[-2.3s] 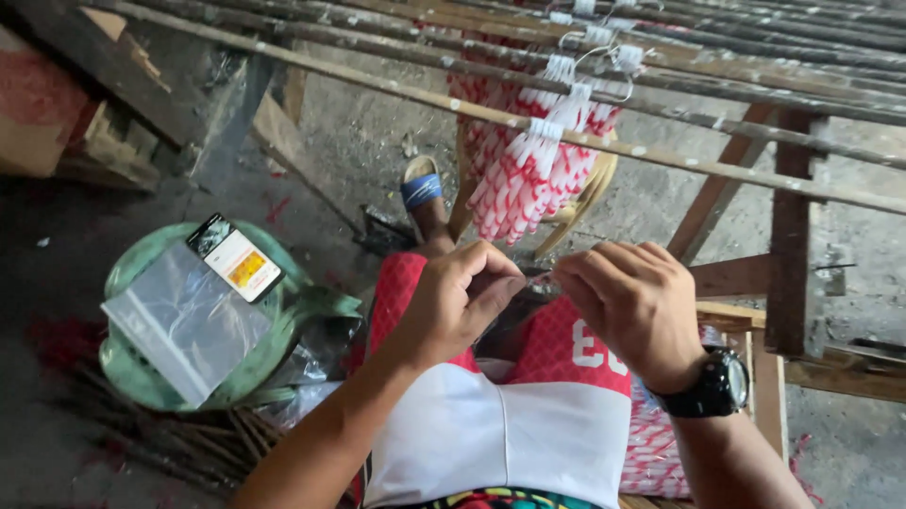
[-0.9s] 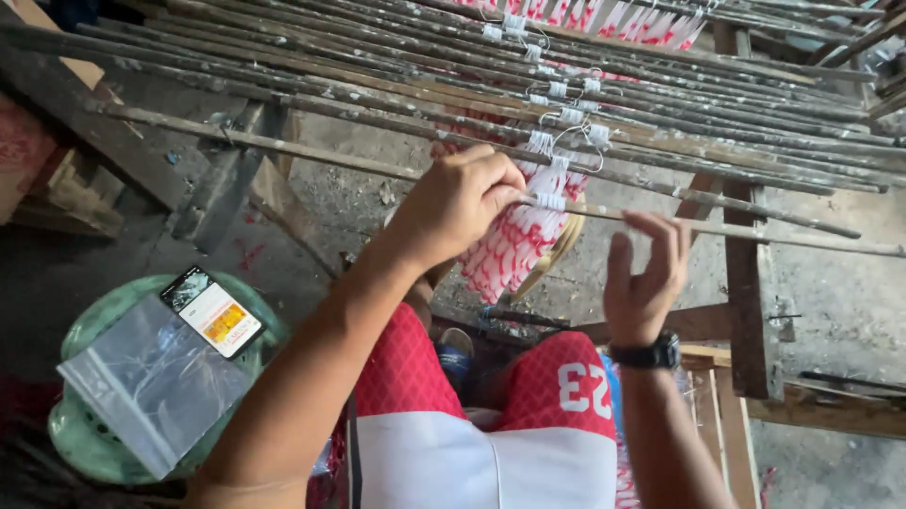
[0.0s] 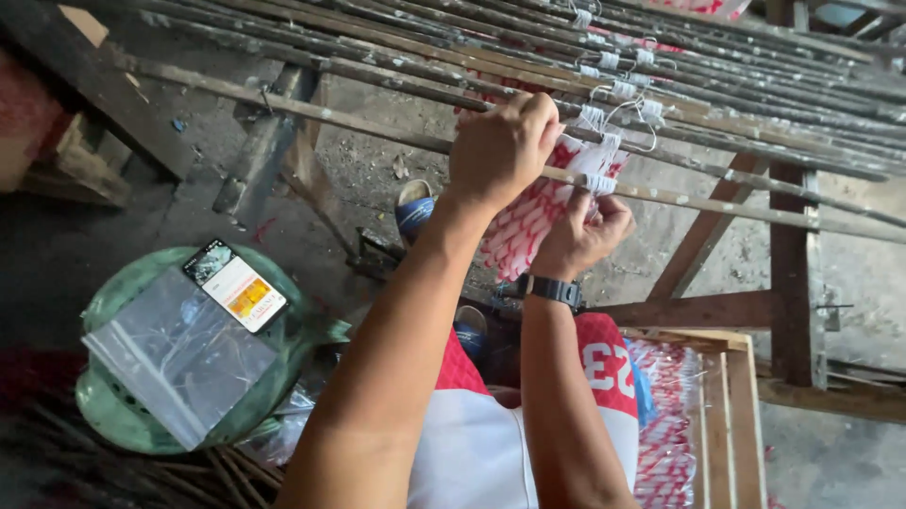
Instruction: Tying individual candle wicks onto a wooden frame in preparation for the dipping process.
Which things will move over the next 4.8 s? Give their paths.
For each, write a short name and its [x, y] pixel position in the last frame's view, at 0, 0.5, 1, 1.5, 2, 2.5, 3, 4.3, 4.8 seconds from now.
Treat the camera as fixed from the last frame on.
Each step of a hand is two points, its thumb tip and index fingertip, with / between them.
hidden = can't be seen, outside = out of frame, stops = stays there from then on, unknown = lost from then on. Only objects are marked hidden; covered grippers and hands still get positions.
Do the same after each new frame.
light wooden rod: [552, 174] [550, 179] [565, 174] [566, 177] [575, 181] stops
short white string: hidden hidden [579, 185] [582, 190] [584, 191] [587, 189] [589, 191] [605, 190] hidden
left hand: [559, 115]/[540, 130] [554, 111]/[536, 124] [564, 186]/[556, 187] [575, 203]/[565, 204] [571, 194]/[559, 196] [579, 192]/[567, 197] [579, 192]/[568, 194] [595, 188]/[588, 195] [570, 210]/[570, 182]
right hand: [589, 194]/[592, 205] [607, 198]/[616, 206] [608, 197]/[620, 200] [610, 199]/[620, 200] [612, 195]/[620, 200] [615, 196]/[621, 200] [613, 196]/[622, 200] [611, 196]/[621, 200] [672, 203]/[677, 179]

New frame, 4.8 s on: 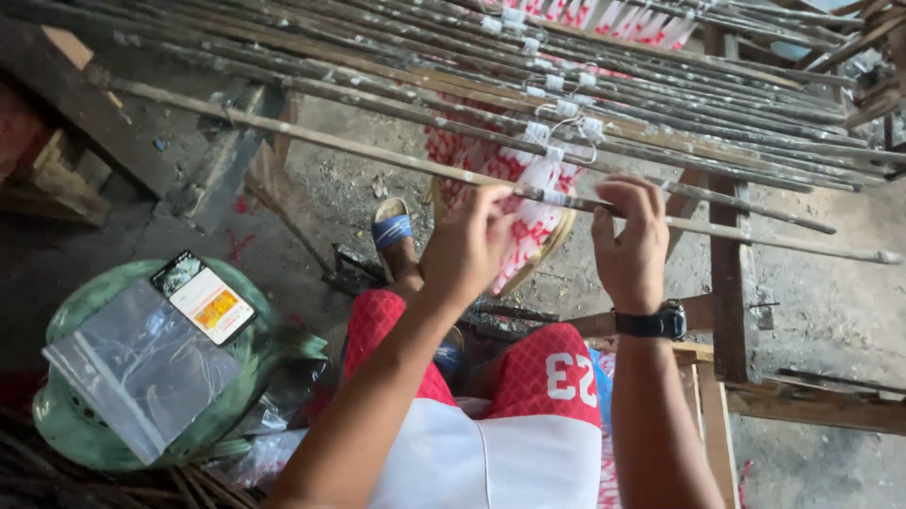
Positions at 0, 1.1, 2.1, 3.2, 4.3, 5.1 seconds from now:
light wooden rod: [524, 191] [552, 202] stops
short white string: hidden hidden [588, 172] [584, 153] [625, 154] [643, 162]
left hand: [509, 218]/[507, 192] [471, 244]/[470, 243] [581, 198]/[584, 192] [592, 179]/[587, 172] [630, 168]/[626, 163] [632, 164]/[625, 170]
right hand: [603, 211]/[605, 189] [600, 189]/[604, 187] [596, 172]/[598, 168] [591, 149]/[588, 154] [636, 150]/[628, 149] [662, 162]/[644, 163]

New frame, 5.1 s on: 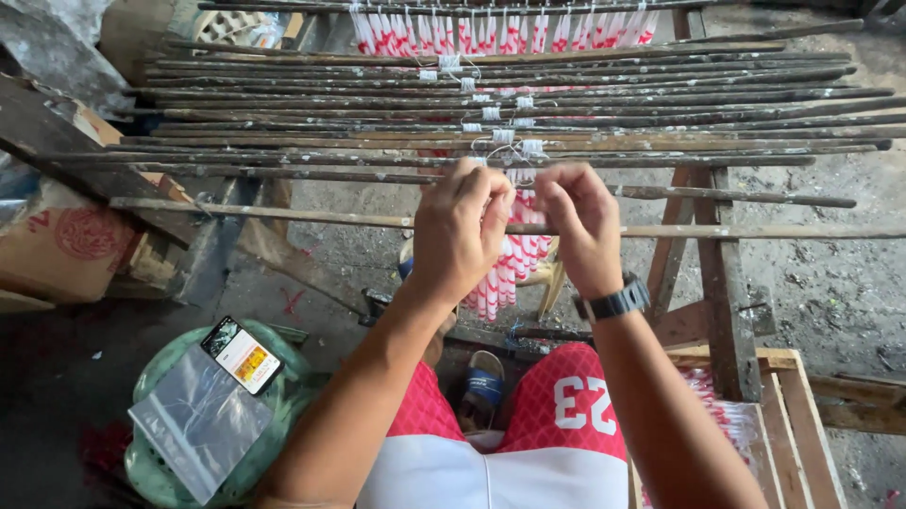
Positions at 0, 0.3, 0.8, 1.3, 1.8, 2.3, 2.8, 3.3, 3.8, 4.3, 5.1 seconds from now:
light wooden rod: [521, 229] [521, 229] [521, 229] [521, 229] [521, 229] [521, 229] [521, 229] [521, 229] [521, 229] [502, 226] [456, 188]
bunch of red-and-white striped candles: [498, 279] [498, 279] [498, 279] [498, 279] [498, 279] [498, 279] [498, 279] [492, 277] [486, 275] [480, 273] [460, 250]
short white string: [524, 187] [506, 237] [494, 234] [510, 224] [514, 229] [504, 212] [507, 221] [518, 226] [514, 231] hidden hidden
left hand: [504, 193]/[501, 199] [499, 230]/[496, 239] [477, 236]/[475, 238] [505, 222]/[505, 225] [513, 225]/[511, 224] [496, 211]/[502, 236] [496, 214]/[506, 226] [507, 232]/[513, 218] [494, 240]/[501, 242] [418, 234]/[417, 223] [410, 171]/[380, 118]
right hand: [547, 182]/[537, 185] [512, 239]/[495, 255] [506, 226]/[512, 228] [514, 221]/[521, 228] [518, 218]/[522, 227] [517, 216]/[515, 211] [506, 223]/[518, 222] [522, 225]/[525, 227] [528, 220]/[529, 220] [550, 223]/[543, 191] [563, 57]/[564, 26]

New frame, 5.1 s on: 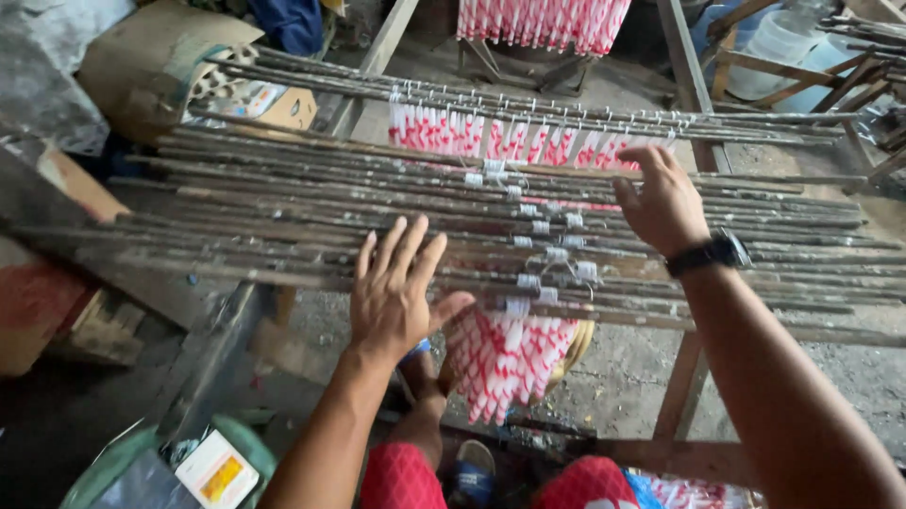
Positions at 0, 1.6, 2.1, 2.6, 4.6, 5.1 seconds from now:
light wooden rod: [503, 304] [540, 307] [494, 305] stops
dark thin rod: [552, 130] hidden hidden [521, 281] hidden hidden
set of red-and-white striped candles: [531, 144] hidden hidden [498, 411] hidden hidden
left hand: [475, 300]/[442, 237] [470, 337]/[429, 279] outside/[420, 481] outside/[422, 490] [373, 355]/[352, 319] [370, 368]/[327, 338]

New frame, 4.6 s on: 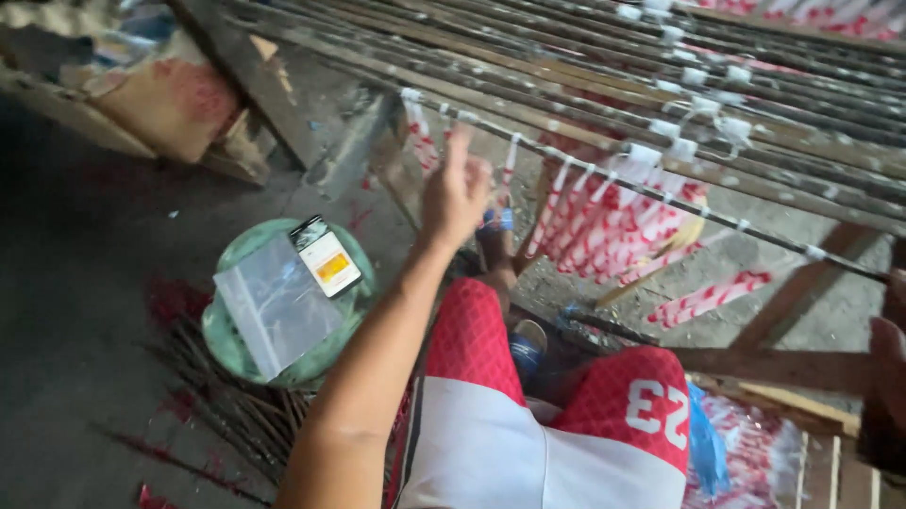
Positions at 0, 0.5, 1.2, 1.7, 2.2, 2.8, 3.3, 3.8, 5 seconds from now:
dark thin rod: hidden hidden [550, 155] [609, 176] [605, 186] [611, 187] [606, 180] [606, 180] [599, 196]
set of red-and-white striped candles: hidden hidden [569, 220] [549, 208] [515, 206] [561, 243] [602, 249] [639, 247] [637, 263]
left hand: [482, 172]/[471, 130] [479, 178]/[448, 137] [591, 231]/[580, 183] [614, 236]/[589, 181] [432, 150]/[394, 121] [574, 204]/[559, 174] [624, 210]/[614, 201] [637, 234]/[645, 206] [678, 209]/[679, 239]

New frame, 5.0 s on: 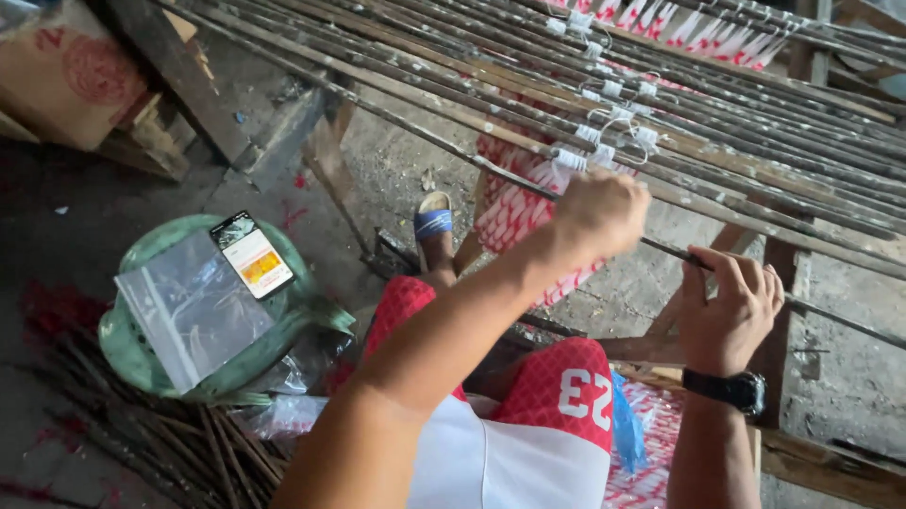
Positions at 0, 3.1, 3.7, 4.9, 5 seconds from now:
dark thin rod: [545, 194] [456, 142] [456, 142] [568, 199] [573, 202]
short white string: hidden hidden [527, 331] [614, 180] [613, 179]
left hand: [612, 208]/[614, 236] [206, 296]/[211, 300] [456, 378]/[457, 375] [617, 161]/[599, 169] [613, 163]/[599, 168]

